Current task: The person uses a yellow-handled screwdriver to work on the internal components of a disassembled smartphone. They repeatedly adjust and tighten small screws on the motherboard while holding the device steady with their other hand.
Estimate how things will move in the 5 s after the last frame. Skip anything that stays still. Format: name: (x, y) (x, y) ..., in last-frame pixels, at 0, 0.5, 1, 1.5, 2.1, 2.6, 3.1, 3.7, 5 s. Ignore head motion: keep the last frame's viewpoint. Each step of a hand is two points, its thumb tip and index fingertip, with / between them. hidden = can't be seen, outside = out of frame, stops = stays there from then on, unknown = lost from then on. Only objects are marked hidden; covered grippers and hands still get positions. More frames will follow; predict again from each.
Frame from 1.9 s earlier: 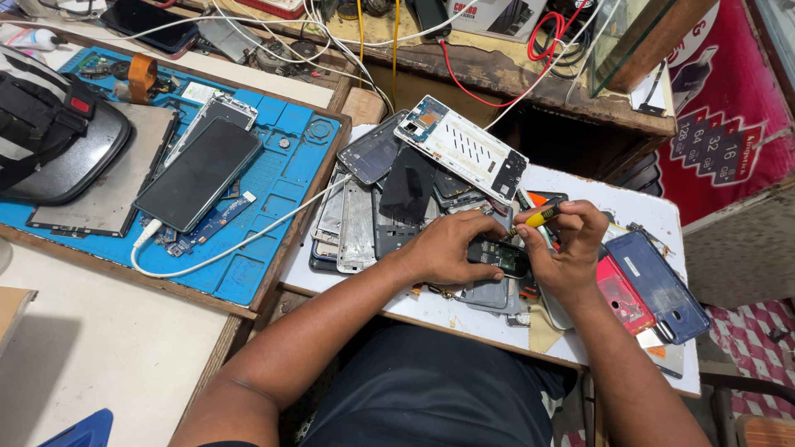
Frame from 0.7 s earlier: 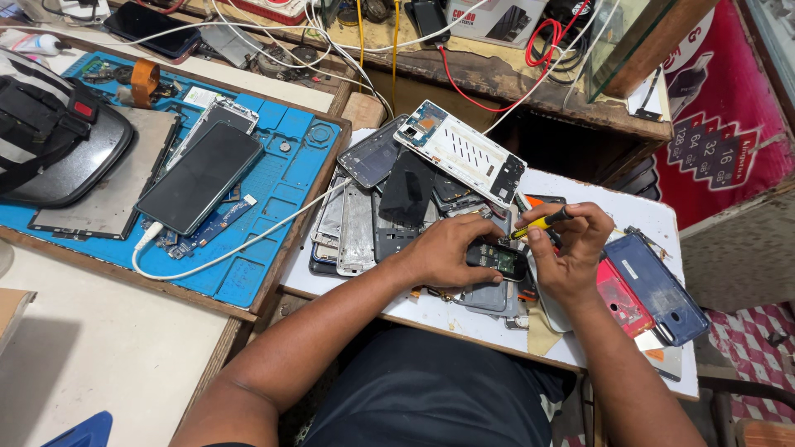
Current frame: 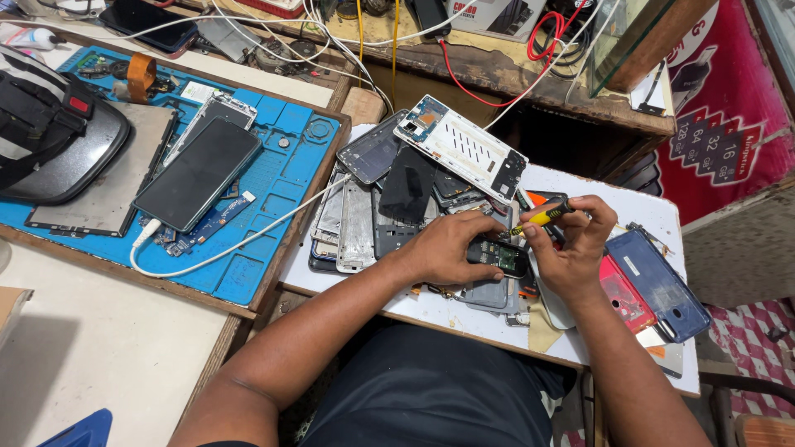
yellow and black screwdriver: (539, 219) (535, 220) (536, 218) (542, 224) (536, 270) (549, 265) (557, 254) (542, 260) (539, 253)
black phone with exposed motherboard: (497, 256) (497, 256) (497, 256) (497, 256) (494, 240) (496, 242) (496, 241) (494, 241) (486, 245)
left hand: (499, 279)/(503, 231) (498, 278)/(502, 232) (498, 277)/(501, 235) (498, 278)/(505, 233) (494, 264)/(506, 217) (495, 268)/(508, 222) (493, 267)/(507, 223) (495, 265)/(507, 219) (488, 268)/(504, 225)
right hand: (529, 225)/(571, 204) (524, 226)/(567, 206) (526, 227)/(568, 207) (530, 227)/(581, 211) (517, 259)/(509, 252) (527, 247)/(520, 245) (534, 237)/(527, 233) (520, 244)/(511, 236) (510, 243)/(498, 237)

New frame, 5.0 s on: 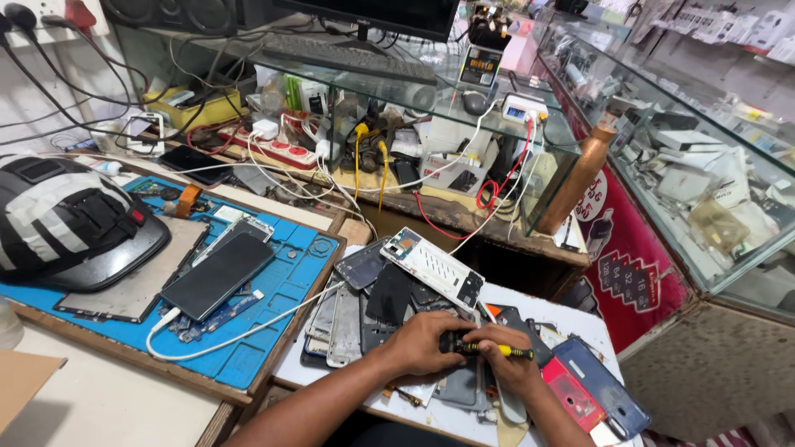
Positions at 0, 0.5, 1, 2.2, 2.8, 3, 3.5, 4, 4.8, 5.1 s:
yellow and black screwdriver: (504, 350) (507, 351) (507, 354) (505, 354) (506, 354) (507, 351) (511, 353) (511, 352) (510, 352) (522, 343)
right hand: (479, 341)/(470, 337) (477, 339)/(472, 338) (477, 343)/(470, 348) (475, 343)/(469, 350) (476, 343)/(470, 350) (477, 340)/(470, 346) (481, 338)/(473, 343) (480, 342)/(474, 351) (480, 337)/(480, 349) (492, 326)/(491, 342)

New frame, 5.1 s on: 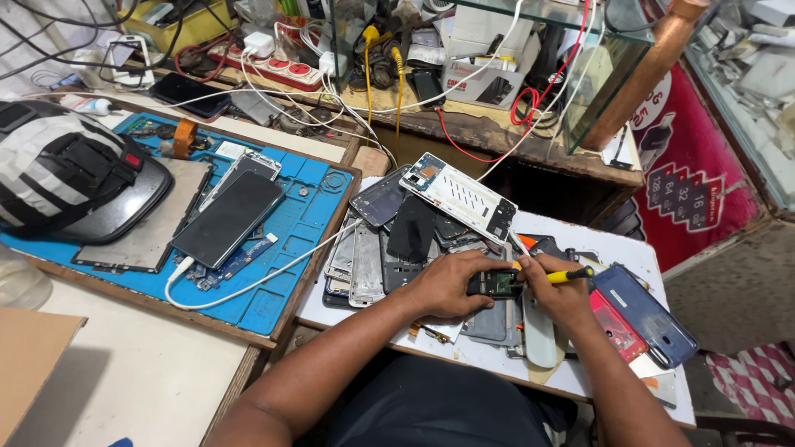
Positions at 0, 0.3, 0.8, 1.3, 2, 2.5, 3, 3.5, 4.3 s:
yellow and black screwdriver: (556, 277) (560, 273) (535, 297) (537, 295) (557, 282) (561, 279) (571, 281) (557, 288) (547, 286)
left hand: (489, 307)/(508, 264) (492, 306)/(513, 262) (492, 307)/(511, 263) (490, 306)/(511, 264) (490, 306)/(511, 263) (485, 295)/(510, 255) (496, 270)/(502, 253) (474, 266)/(500, 256) (473, 261)/(499, 257)
right hand: (524, 260)/(522, 276) (527, 258)/(525, 274) (506, 274)/(516, 281) (510, 275)/(513, 277) (529, 256)/(523, 266) (532, 254)/(526, 267) (542, 253)/(530, 266) (522, 261)/(518, 264) (510, 271)/(511, 267)

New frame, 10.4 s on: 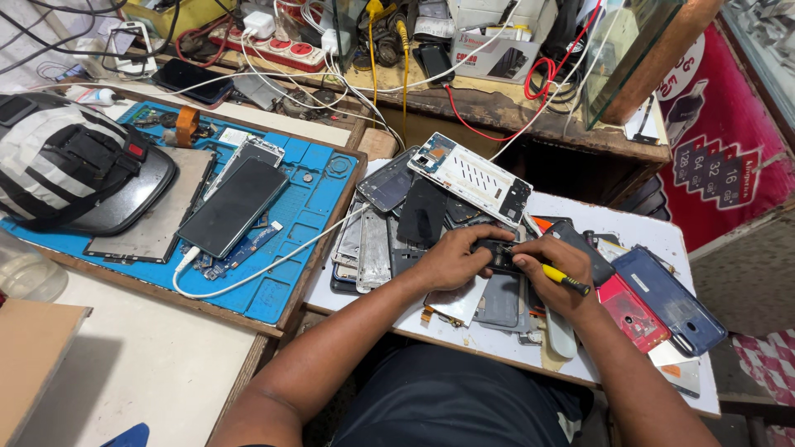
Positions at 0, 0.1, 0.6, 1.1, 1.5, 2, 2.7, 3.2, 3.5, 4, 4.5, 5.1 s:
right hand: (516, 257)/(519, 250) (517, 257)/(519, 250) (514, 258)/(517, 250) (515, 255)/(519, 248) (517, 255)/(519, 250) (522, 250)/(520, 253) (523, 252)/(521, 256) (525, 249)/(521, 252) (526, 247)/(522, 251) (528, 243)/(524, 246) (525, 247)/(522, 247) (523, 249)/(521, 248)

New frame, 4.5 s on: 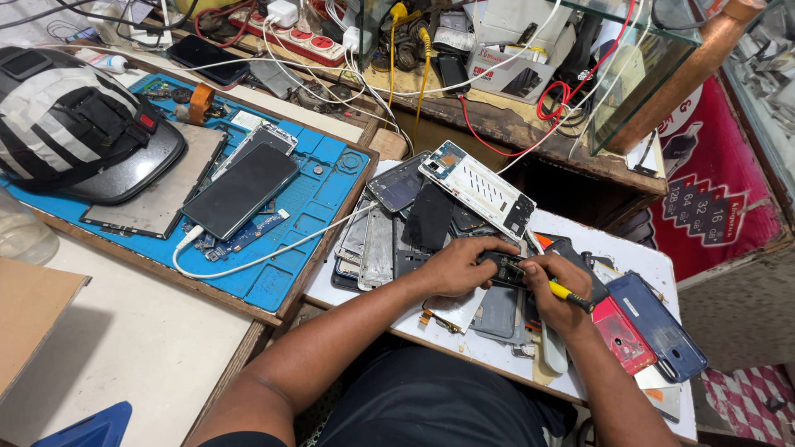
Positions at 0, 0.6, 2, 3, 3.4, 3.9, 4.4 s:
right hand: (528, 263)/(524, 263) (526, 264)/(523, 264) (524, 262)/(522, 260) (535, 258)/(532, 264) (534, 261)/(532, 272) (540, 256)/(536, 265) (543, 254)/(538, 264)

